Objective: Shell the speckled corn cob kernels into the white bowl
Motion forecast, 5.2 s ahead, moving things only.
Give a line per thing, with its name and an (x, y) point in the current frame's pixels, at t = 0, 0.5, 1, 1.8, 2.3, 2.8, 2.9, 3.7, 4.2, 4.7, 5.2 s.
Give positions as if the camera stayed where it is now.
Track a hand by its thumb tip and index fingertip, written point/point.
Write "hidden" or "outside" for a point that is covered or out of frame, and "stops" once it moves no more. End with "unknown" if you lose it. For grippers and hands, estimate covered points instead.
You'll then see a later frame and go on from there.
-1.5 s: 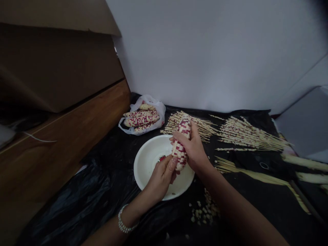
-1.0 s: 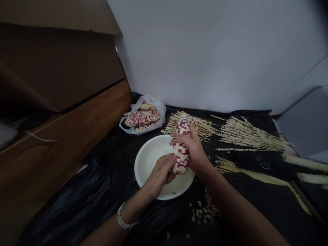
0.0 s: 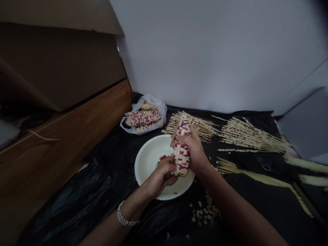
left hand: (178, 168)/(181, 167) (178, 162)/(176, 170) (180, 155)/(179, 169) (177, 166)/(178, 168) (178, 154)/(176, 166) (177, 156)/(179, 165) (177, 157)/(179, 166) (176, 159)/(177, 168) (175, 165)/(177, 163) (180, 154)/(180, 162) (174, 152)/(179, 159)
right hand: (176, 136)/(180, 133) (171, 141)/(177, 130) (177, 134)/(180, 127) (171, 140)/(175, 133) (178, 132)/(179, 126) (181, 134)/(181, 130) (180, 135)/(180, 130) (171, 135)/(176, 132) (173, 132)/(176, 132) stops

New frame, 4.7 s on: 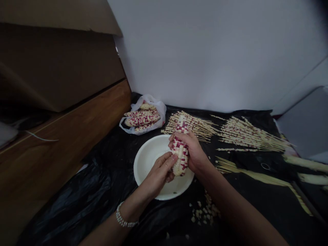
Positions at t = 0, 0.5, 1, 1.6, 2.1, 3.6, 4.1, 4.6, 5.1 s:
red and white speckled corn cob: (181, 146) (180, 147) (179, 147) (184, 146) (184, 144) (196, 137) (188, 140) (183, 143) (195, 133)
left hand: (179, 154)/(179, 162) (173, 152)/(179, 159) (176, 161)/(178, 164) (174, 159)/(179, 159) (176, 158)/(172, 157) (171, 155)/(168, 162) (181, 160)/(177, 158) (171, 157)/(172, 161) (191, 174)/(192, 181)
right hand: (175, 133)/(178, 133) (174, 134)/(177, 134) (169, 137)/(175, 135) (178, 132)/(182, 131) (177, 132)/(182, 130) (195, 120)/(194, 115) (183, 126)/(186, 121) (173, 134)/(179, 126) (198, 116)/(197, 114)

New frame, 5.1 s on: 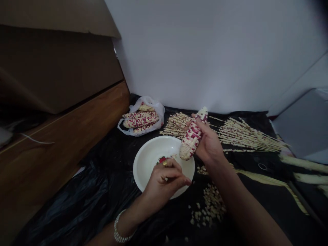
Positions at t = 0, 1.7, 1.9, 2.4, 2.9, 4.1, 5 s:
red and white speckled corn cob: (194, 135) (182, 146) (181, 146) (183, 145) (185, 145) (181, 147) (184, 146)
left hand: (190, 176)/(191, 183) (179, 166)/(177, 149) (178, 168)/(175, 150) (172, 163)/(173, 148) (177, 162)/(178, 152) (179, 166)/(181, 172) (177, 164)/(180, 171)
right hand: (196, 118)/(195, 116) (174, 133)/(180, 125) (173, 134)/(180, 126) (176, 130)/(181, 130) (178, 130)/(183, 129) (173, 132)/(179, 131) (177, 131)/(183, 130)

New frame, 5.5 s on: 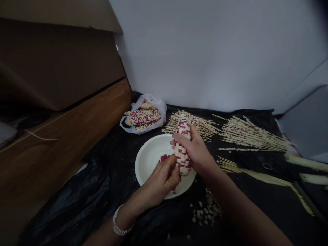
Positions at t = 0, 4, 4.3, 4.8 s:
red and white speckled corn cob: (183, 147) (182, 150) (194, 143) (187, 147)
left hand: (182, 167)/(181, 174) (188, 168)/(191, 173) (175, 153)/(184, 158) (183, 160)/(178, 163)
right hand: (173, 133)/(180, 125) (173, 137)/(181, 131) (190, 128)/(194, 127) (184, 126)/(181, 132)

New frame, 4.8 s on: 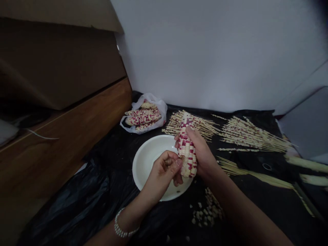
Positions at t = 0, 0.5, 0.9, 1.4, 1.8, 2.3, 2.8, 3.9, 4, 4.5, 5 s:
red and white speckled corn cob: (187, 147) (185, 146) (183, 144) (184, 145) (182, 148) (181, 137) (179, 139) (172, 143) (173, 143) (175, 141) (177, 140)
left hand: (183, 160)/(178, 163) (180, 161)/(182, 157) (181, 167)/(181, 160) (183, 163)/(182, 160) (176, 162)/(177, 158) (175, 155)/(168, 146) (173, 152)/(170, 147) (169, 160)/(169, 146) (168, 162)/(169, 147) (167, 152)/(159, 139) (161, 147)/(164, 142)
right hand: (184, 126)/(182, 132) (183, 131)/(182, 133) (179, 136)/(179, 136) (180, 134)/(181, 136) (181, 133)/(181, 133) (182, 131)/(180, 130) (178, 135)/(177, 133) (166, 147)/(168, 139) (167, 146)/(168, 138) (172, 138)/(170, 136) (172, 141)/(171, 140)

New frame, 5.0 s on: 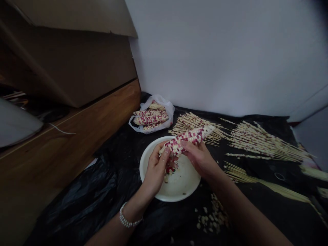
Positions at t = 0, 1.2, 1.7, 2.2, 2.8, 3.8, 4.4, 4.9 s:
red and white speckled corn cob: (187, 141) (179, 146) (186, 140) (185, 141) stops
left hand: (170, 147)/(172, 143) (164, 157)/(158, 145) (174, 150)/(178, 147) (174, 151)/(178, 152) (177, 160)/(178, 152) (175, 158)/(179, 152) (179, 154)/(181, 153) (179, 158)/(181, 155)
right hand: (181, 141)/(180, 141) (172, 150)/(171, 145) (181, 140)/(182, 139) (180, 141)/(182, 137) stops

